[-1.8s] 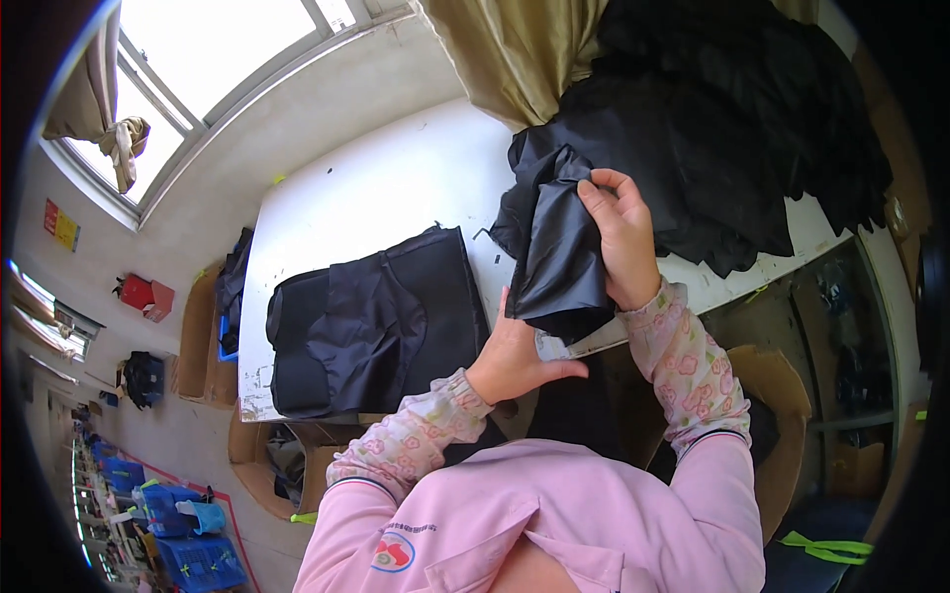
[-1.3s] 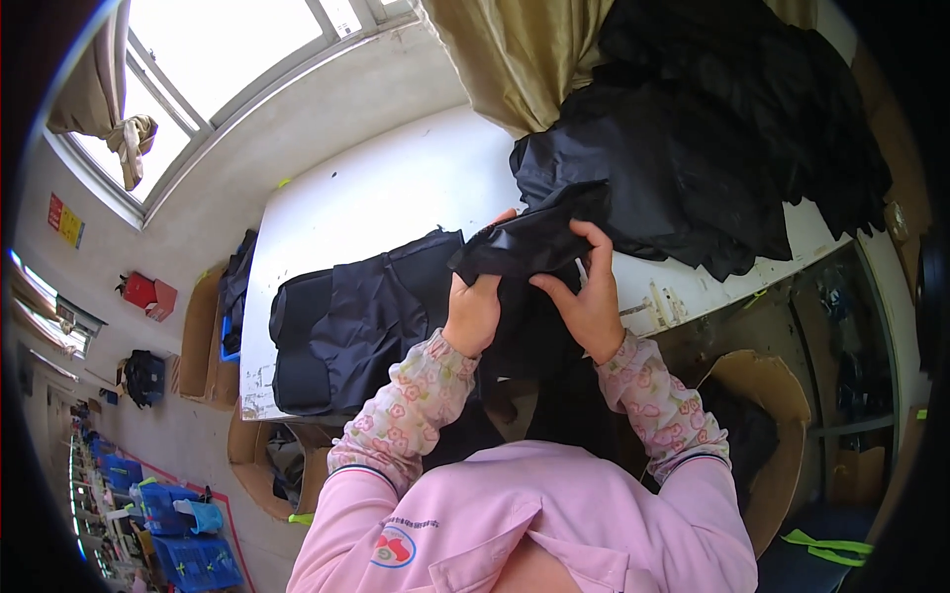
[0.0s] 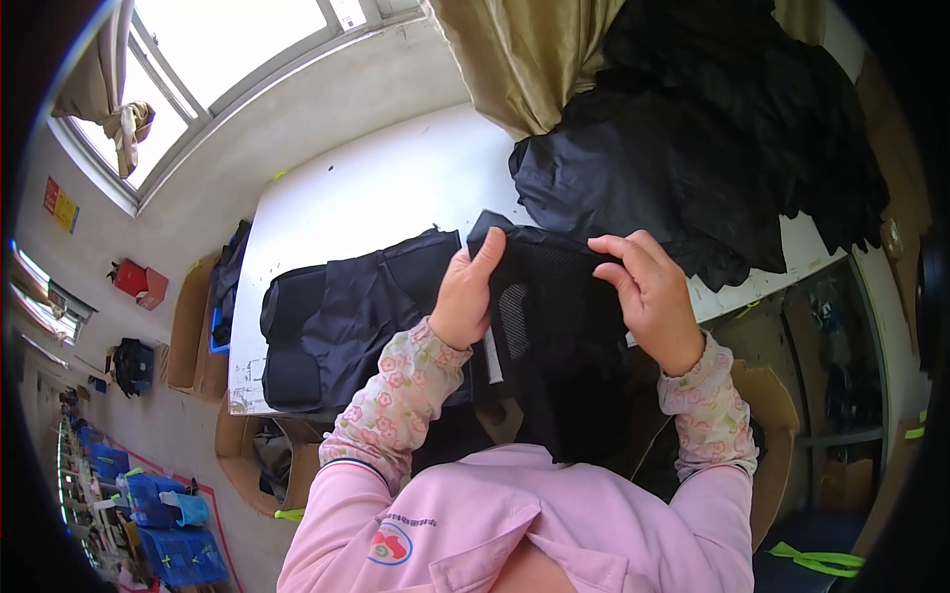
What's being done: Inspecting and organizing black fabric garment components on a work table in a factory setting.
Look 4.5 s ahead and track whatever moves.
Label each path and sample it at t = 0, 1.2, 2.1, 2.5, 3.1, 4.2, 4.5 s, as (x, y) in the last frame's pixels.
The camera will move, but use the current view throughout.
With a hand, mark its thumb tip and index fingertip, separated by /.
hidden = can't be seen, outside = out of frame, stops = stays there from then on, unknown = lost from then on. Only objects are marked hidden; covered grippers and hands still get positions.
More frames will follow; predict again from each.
black fabric garment piece: (557, 319) (529, 266) (658, 217) (418, 268) (361, 305) (386, 324) (493, 337)
stack of black fabric pieces: (361, 323) (361, 323) (361, 323) (361, 323) (361, 323) (405, 351) (529, 375)
left hand: (498, 235)/(522, 243) (525, 284)/(575, 296) (464, 229)/(477, 226) (474, 249)/(491, 254) (269, 329)/(267, 321) (303, 339)/(326, 349) (382, 318)/(405, 321)
right hand: (602, 274)/(601, 251) (612, 236)/(625, 226) (720, 72)/(668, 56) (286, 51)/(357, 10) (455, 296)/(470, 261) (444, 311)/(455, 297) (609, 341)/(606, 309)

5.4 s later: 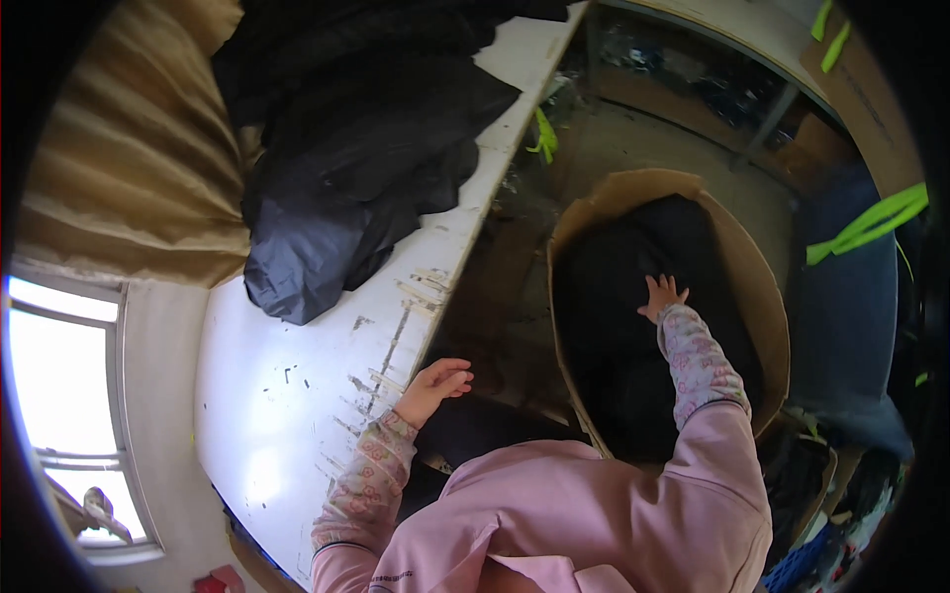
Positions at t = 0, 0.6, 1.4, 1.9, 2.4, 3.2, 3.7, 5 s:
black fabric garment piece: hidden (360, 199) (356, 301) (357, 374) (338, 457) (310, 473) (298, 468) (313, 373)
left hand: (466, 375)/(472, 365) (342, 315)/(350, 310) (300, 325)/(312, 310) (313, 468)/(297, 405) (270, 443)/(273, 421) (257, 462)/(262, 434) (220, 454)/(221, 444) (304, 486)/(319, 464)
right hand: (645, 311)/(654, 276) (386, 189)/(380, 148) (376, 369)/(372, 361) (331, 380)/(314, 369) (329, 469)/(323, 445) (259, 441)/(232, 422) (250, 429)/(248, 417) (300, 262)/(303, 252)

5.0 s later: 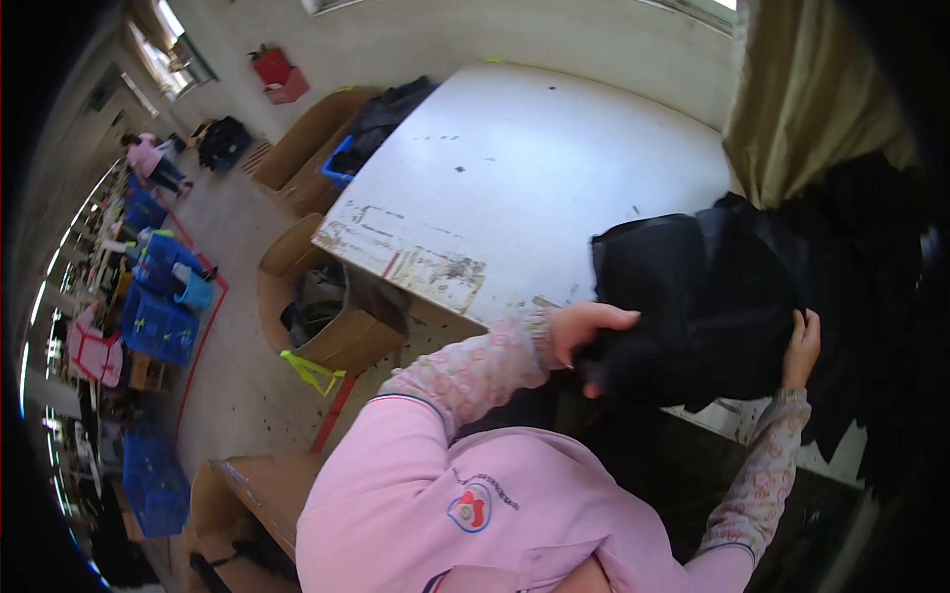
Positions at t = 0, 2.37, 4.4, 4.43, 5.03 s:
black fabric garment piece: (695, 304) (643, 223) (673, 305) stops
black fabric garment piece: hidden hidden (752, 368) (750, 368) (724, 430)
left hand: (617, 329)/(642, 347) (502, 218)/(516, 223) (722, 338)/(749, 294) (730, 319)/(753, 290) (675, 423)/(717, 415)
right hand: (795, 312)/(796, 309) (750, 262)/(762, 230) (799, 377)/(805, 355) (788, 383)/(793, 357) (769, 367)/(782, 354)

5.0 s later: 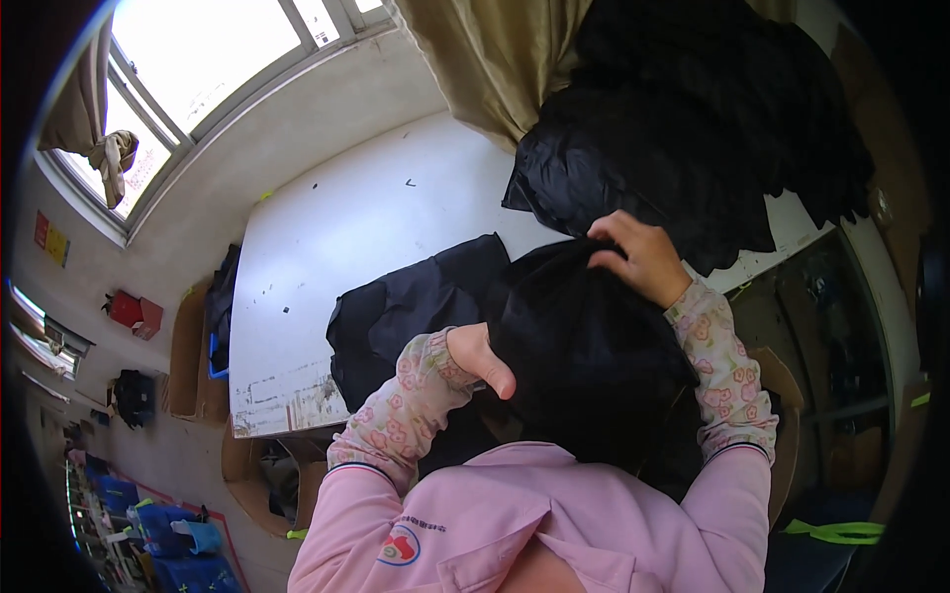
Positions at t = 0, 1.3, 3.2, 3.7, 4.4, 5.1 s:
black fabric garment piece: (586, 348) (567, 225) (579, 258) (553, 201) (436, 234) (419, 301)
left hand: (498, 392)/(560, 346) (507, 409)/(537, 375) (572, 181)/(554, 142) (523, 140)/(523, 109) (414, 307)/(433, 307) (330, 349)/(336, 345)
right hand: (598, 258)/(600, 237) (648, 119)/(621, 111) unknown

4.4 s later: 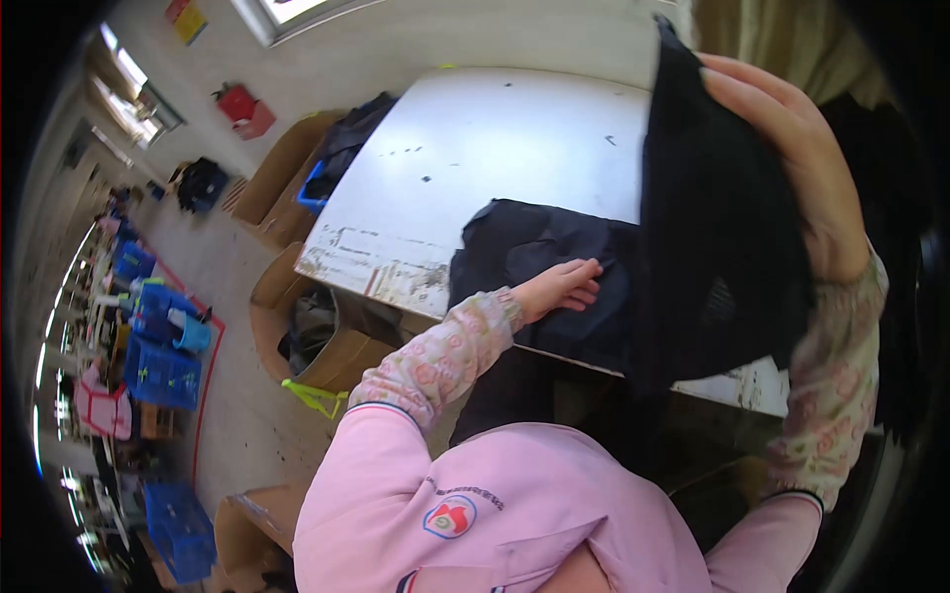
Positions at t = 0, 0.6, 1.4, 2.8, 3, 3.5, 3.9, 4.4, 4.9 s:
black fabric garment piece: (720, 237) (592, 255) (566, 267) stops
black fabric garment piece: hidden hidden (782, 285) (734, 328) (731, 354) (761, 342) (710, 354) (697, 394) (711, 358)
left hand: (597, 261)/(604, 271) (475, 241)/(480, 240) (537, 258)/(535, 255) (739, 264)/(740, 264) (765, 294)/(766, 295) (738, 394)/(767, 292) (729, 283)/(738, 264) (693, 414)/(707, 398) (738, 309)/(739, 303)
right hand: (734, 86)/(704, 73) (702, 293)/(706, 280) (795, 309)/(796, 296) (764, 359)/(793, 334) (755, 329)/(783, 305) (791, 313)/(795, 295) (712, 384)/(746, 332) (758, 333)/(760, 326) (758, 361)/(775, 337)

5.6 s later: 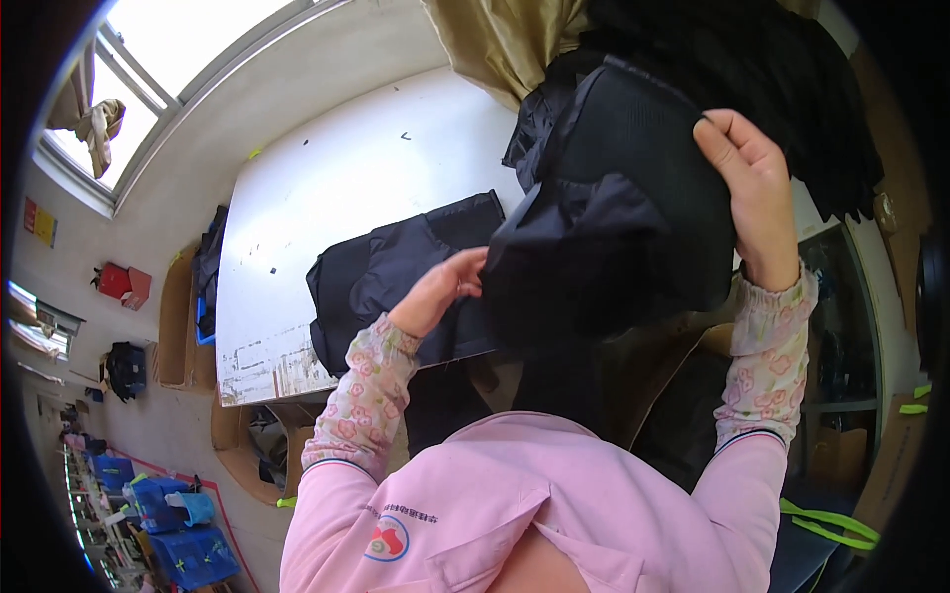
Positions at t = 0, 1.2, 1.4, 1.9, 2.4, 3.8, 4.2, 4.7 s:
black fabric garment piece: (609, 222) (575, 190) (433, 250) (425, 247) (420, 287) stops
black fabric garment piece: hidden hidden hidden hidden (615, 167) (621, 240) (603, 272) (549, 285)
left hand: (451, 266)/(495, 261) (406, 223)/(425, 225) (422, 241)/(441, 240) (301, 287)/(310, 280) (307, 305)/(298, 307) (544, 215)/(554, 146) (553, 226)/(588, 254) (531, 234)/(557, 224)
right hand: (698, 131)/(688, 133) (672, 109)/(608, 79) (298, 17)/(325, 39) (515, 215)/(521, 156) (615, 150)/(648, 140) (703, 254)/(670, 200) (702, 201)/(701, 181) (671, 218)/(685, 163)

